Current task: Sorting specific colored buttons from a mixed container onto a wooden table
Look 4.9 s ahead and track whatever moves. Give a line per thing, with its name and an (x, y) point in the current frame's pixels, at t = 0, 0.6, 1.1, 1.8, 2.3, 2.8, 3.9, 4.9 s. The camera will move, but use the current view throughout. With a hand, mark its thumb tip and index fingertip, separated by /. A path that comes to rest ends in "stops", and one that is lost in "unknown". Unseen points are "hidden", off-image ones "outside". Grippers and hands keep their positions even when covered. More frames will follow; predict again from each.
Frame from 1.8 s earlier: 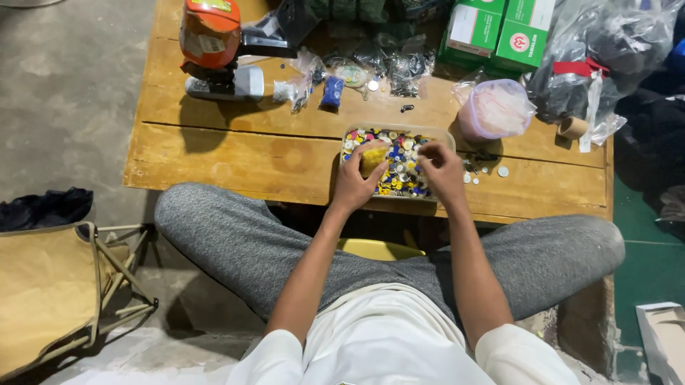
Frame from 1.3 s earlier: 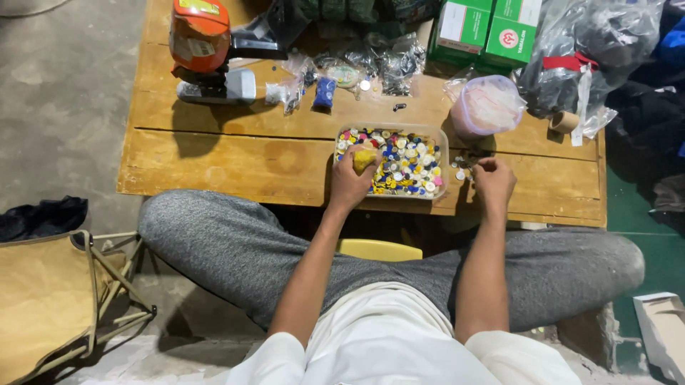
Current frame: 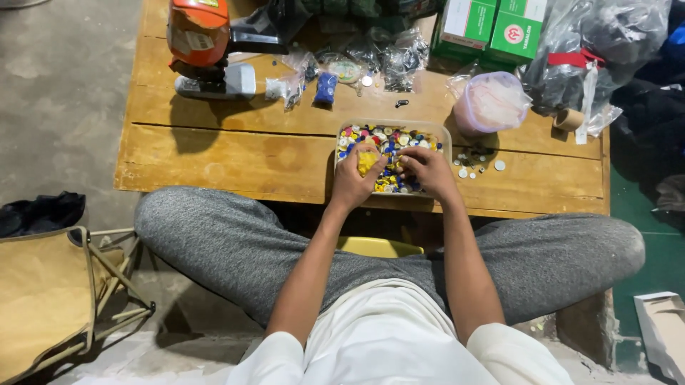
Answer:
small clear bag of yellow buttons: (367, 160) (369, 161) (368, 161) (369, 162) (373, 166) (384, 168) stops
left hand: (387, 161)/(378, 154) (389, 161)/(379, 156) (390, 162)/(379, 156) (390, 162)/(379, 155) (395, 165)/(384, 156) (404, 178)/(390, 160) (392, 176)/(389, 162) (393, 179)/(391, 167)
right hand: (399, 160)/(395, 151) (400, 161)/(397, 150) (406, 163)/(396, 158) (393, 174)/(391, 165) (410, 153)/(406, 142) (399, 162)/(386, 151) (399, 168)/(388, 156) (400, 171)/(389, 158)

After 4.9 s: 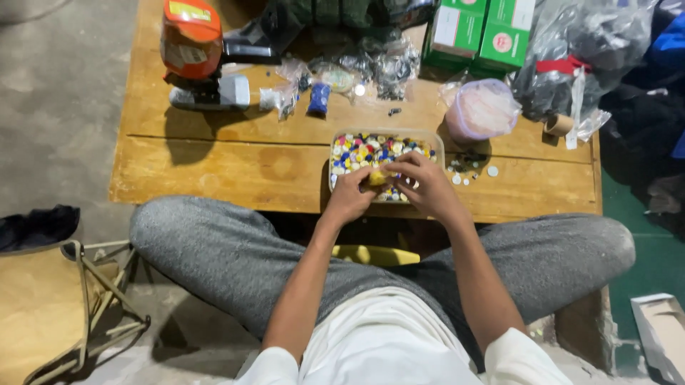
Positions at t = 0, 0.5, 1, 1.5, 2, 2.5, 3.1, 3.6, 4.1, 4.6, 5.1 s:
small clear bag of yellow buttons: (378, 176) (378, 174) (377, 176) (377, 178) (377, 177) (367, 162) (359, 162) (361, 167) (363, 168) (372, 175) (374, 173)
left hand: (387, 188)/(385, 176) (378, 190)/(384, 175) (382, 191)/(386, 174) (386, 190)/(389, 174) (383, 189)/(391, 172) (380, 168)/(374, 150) (374, 166)/(362, 152) (380, 171)/(370, 160) (384, 173)/(374, 162) (385, 185)/(379, 167) (385, 184)/(381, 169)
right hand: (393, 180)/(382, 167) (390, 176)/(383, 167) (391, 179)/(380, 168) (390, 183)/(380, 171) (390, 180)/(381, 167) (394, 175)/(388, 159) (381, 193)/(374, 181) (395, 179)/(384, 164) (396, 174)/(390, 167) (387, 167)/(383, 161) (384, 173)/(381, 164)

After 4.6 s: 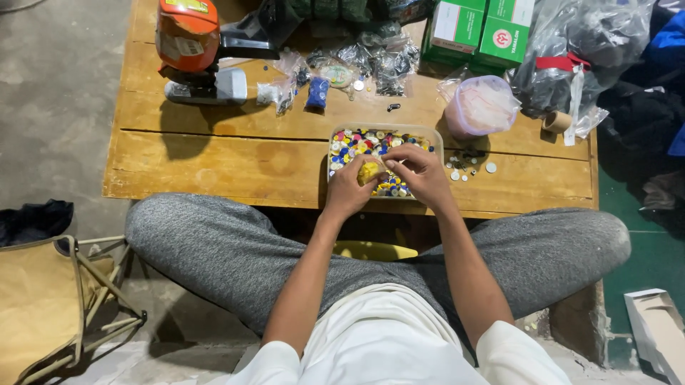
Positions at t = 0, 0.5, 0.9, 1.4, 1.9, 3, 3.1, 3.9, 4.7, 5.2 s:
small clear bag of yellow buttons: (370, 171) (372, 169) (371, 169) (373, 170) (375, 174) (365, 160) (363, 157) (368, 162) (372, 169) (373, 168)
left hand: (383, 181)/(378, 164) (383, 180)/(380, 165) (377, 181)/(378, 165) (380, 179)/(383, 166) (379, 190)/(385, 162) (380, 178)/(364, 153) (381, 177)/(363, 159) (381, 176)/(369, 158) (382, 181)/(379, 166) (385, 179)/(385, 164)
right hand: (386, 163)/(382, 157) (382, 169)/(380, 160) (382, 170)/(376, 161) (385, 169)/(378, 162) (390, 169)/(380, 160) (392, 176)/(385, 162) (391, 172)/(385, 161) (399, 160)/(396, 147) (388, 158)/(383, 153) (386, 170)/(380, 161)

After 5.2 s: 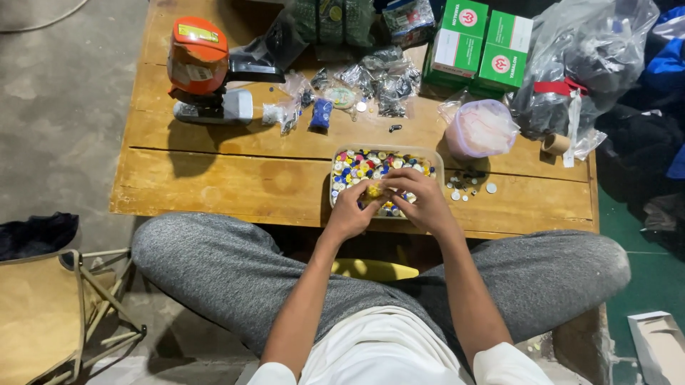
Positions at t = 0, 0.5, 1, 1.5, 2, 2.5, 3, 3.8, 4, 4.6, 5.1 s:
small clear bag of yellow buttons: (375, 190) (378, 191) (378, 192) (377, 188) (371, 188) (368, 183) (366, 184) (364, 185) (362, 182) (363, 181) (374, 193)
left hand: (387, 201)/(387, 186) (386, 209)/(386, 184) (383, 205)/(383, 186) (386, 203)/(381, 188) (384, 194)/(378, 178) (378, 189)/(372, 178) (384, 191)/(371, 177) (382, 186)/(372, 180) (382, 184)/(370, 177) (380, 182)/(370, 174) (386, 202)/(384, 186)
right hand: (388, 192)/(382, 184) (393, 188)/(387, 182) (394, 190)/(387, 184) (393, 187)/(386, 181) (385, 208)/(381, 194) (391, 196)/(387, 186) (388, 198)/(383, 188) (396, 191)/(389, 186) (396, 188)/(391, 181) (399, 184)/(398, 176) (385, 189)/(384, 184)

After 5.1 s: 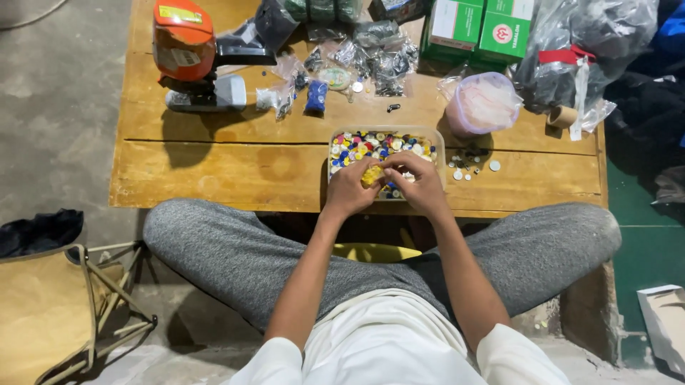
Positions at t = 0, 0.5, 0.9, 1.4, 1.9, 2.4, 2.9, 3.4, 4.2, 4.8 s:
small clear bag of yellow buttons: (372, 174) (367, 170) (369, 171) (369, 172) (368, 171) (360, 166) (363, 159) (364, 158) (356, 155) (357, 156)
left hand: (385, 183)/(382, 167) (383, 172)/(376, 164) (385, 172)/(377, 165) (384, 174)/(376, 166) (386, 174)/(376, 168) (381, 165)/(370, 158) (378, 168)/(363, 144) (379, 167)/(365, 150) (369, 159)/(362, 143) (369, 161)/(364, 146)
right hand: (383, 170)/(382, 164) (381, 182)/(378, 163) (379, 179)/(379, 166) (381, 173)/(379, 161) (382, 173)/(381, 159) (385, 168)/(382, 159) (403, 157)/(398, 148) (407, 164)/(395, 151) (390, 176)/(384, 165) (399, 163)/(387, 153)

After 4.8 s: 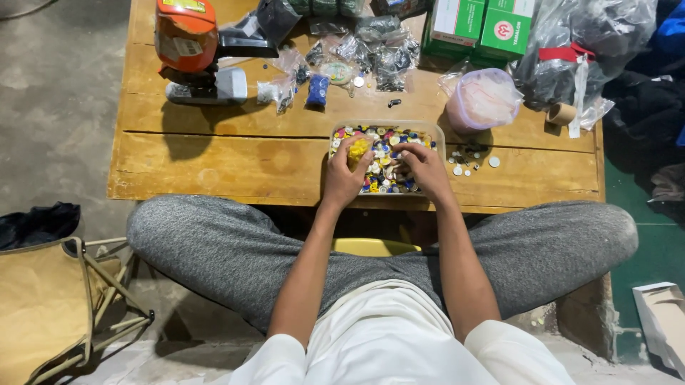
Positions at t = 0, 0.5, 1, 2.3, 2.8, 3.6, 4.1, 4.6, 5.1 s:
small clear bag of yellow buttons: (359, 149) (359, 149) (360, 148) (375, 162) stops
left hand: (371, 153)/(366, 138) (372, 154)/(367, 139) (373, 153)/(366, 138) (387, 174)/(382, 155) (380, 176)/(387, 158) (375, 178)/(387, 161) (379, 175)/(384, 163) (380, 178)/(385, 158) (387, 174)/(387, 162)
right hand: (400, 156)/(388, 146) (392, 164)/(389, 156) (392, 169)/(387, 156) (390, 152)/(388, 142) (381, 170)/(373, 159) (382, 167)/(383, 155) stops

